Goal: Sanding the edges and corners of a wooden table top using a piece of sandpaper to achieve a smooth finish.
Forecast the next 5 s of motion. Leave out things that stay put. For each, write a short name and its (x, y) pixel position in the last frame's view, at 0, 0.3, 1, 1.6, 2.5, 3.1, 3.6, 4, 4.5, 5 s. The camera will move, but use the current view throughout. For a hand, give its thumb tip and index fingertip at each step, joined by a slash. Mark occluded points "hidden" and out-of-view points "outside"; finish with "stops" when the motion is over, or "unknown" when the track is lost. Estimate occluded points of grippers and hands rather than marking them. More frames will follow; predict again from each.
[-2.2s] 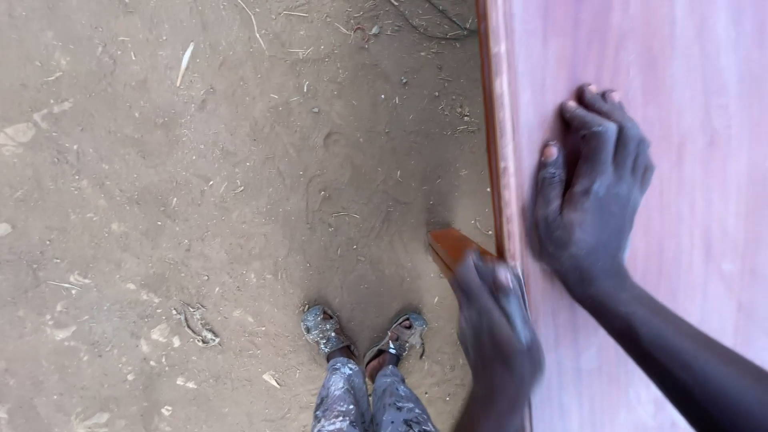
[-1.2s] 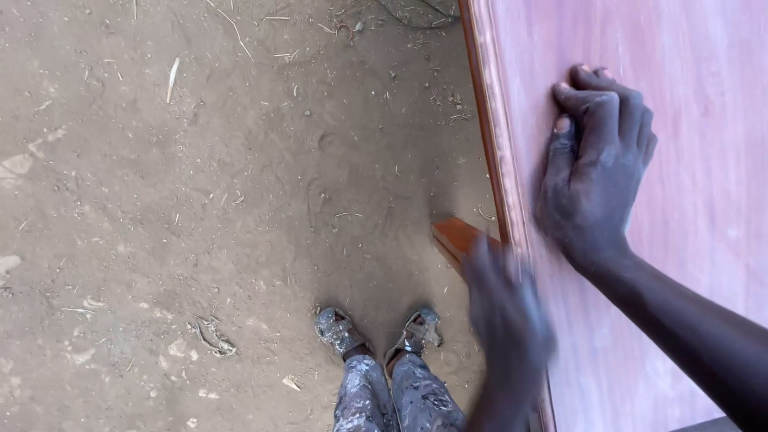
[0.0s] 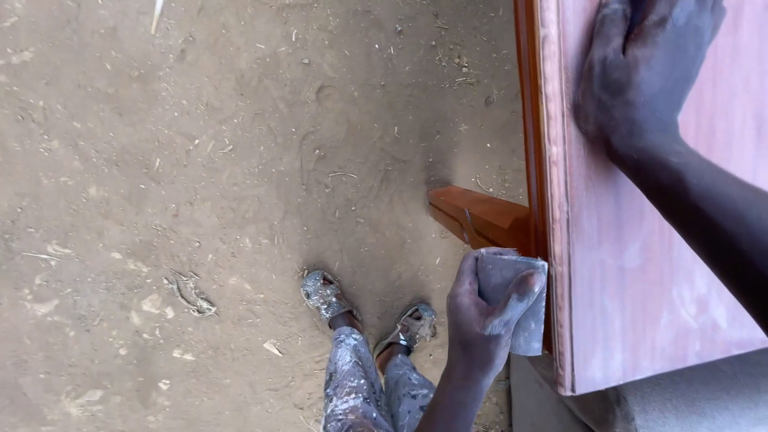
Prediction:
folded gray sandpaper: (516, 298) (528, 331) (532, 362) (534, 359) (526, 266) (517, 188) (524, 238) (519, 173) (524, 167) (520, 203)
left hand: (533, 277)/(512, 263) (548, 308)/(524, 288) (561, 341)/(546, 329) (557, 330)/(550, 344) (546, 236)/(541, 242) (544, 152)/(521, 165) (543, 210)/(542, 206) (539, 135)/(530, 168) (547, 129)/(534, 155) (537, 159)/(531, 177)
right hand: outside (619, 20)/(619, 38) (593, 275)/(605, 222) (593, 270)/(603, 216) (594, 263)/(605, 213) (590, 263)/(604, 215) (591, 261)/(604, 213) (590, 260)/(603, 214) (610, 189)/(614, 133) outside

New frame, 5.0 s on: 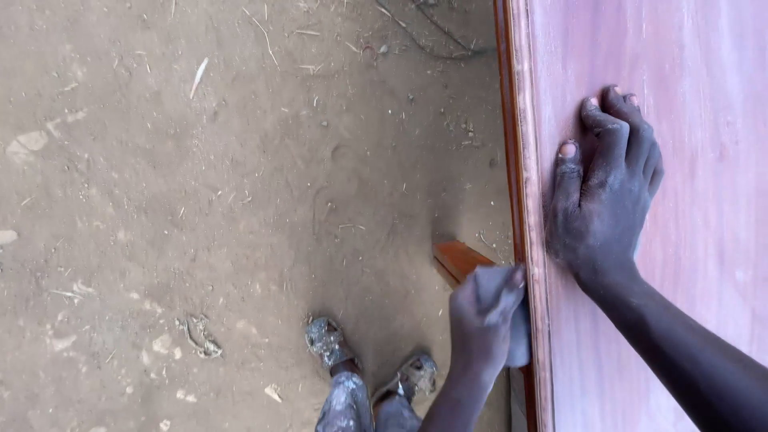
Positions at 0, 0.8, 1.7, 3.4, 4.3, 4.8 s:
folded gray sandpaper: (505, 310) (523, 16) (546, 216) outside outside outside
left hand: (520, 272)/(516, 285) outside (534, 179)/(513, 147) outside outside outside
right hand: (570, 148)/(584, 112) (568, 28)/(546, 14) outside outside outside outside

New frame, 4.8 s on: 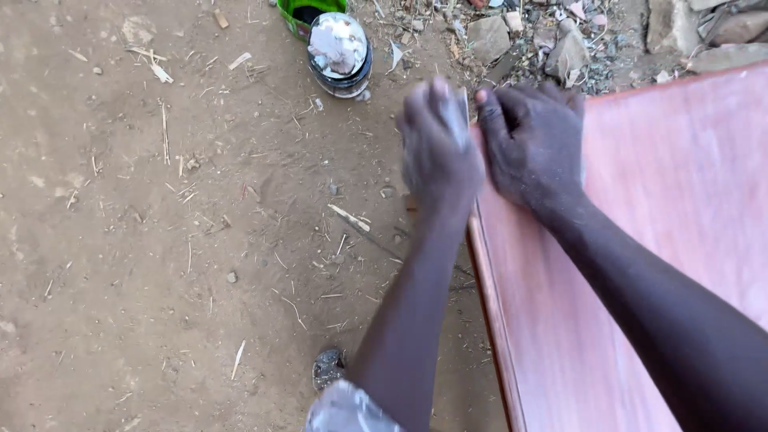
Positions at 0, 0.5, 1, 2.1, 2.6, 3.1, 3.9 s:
folded gray sandpaper: (455, 118) (481, 155) (495, 227) (479, 138) hidden hidden (454, 157)
left hand: (461, 109)/(435, 97) (466, 122)/(451, 116) (474, 175)/(458, 155) (466, 104)/(450, 90) unknown
right hand: (489, 90)/(497, 124) (489, 63)/(504, 128) (487, 58)/(511, 119) (494, 61)/(516, 125) (496, 58)/(505, 115) (464, 82)/(480, 108) (457, 73)/(490, 119)

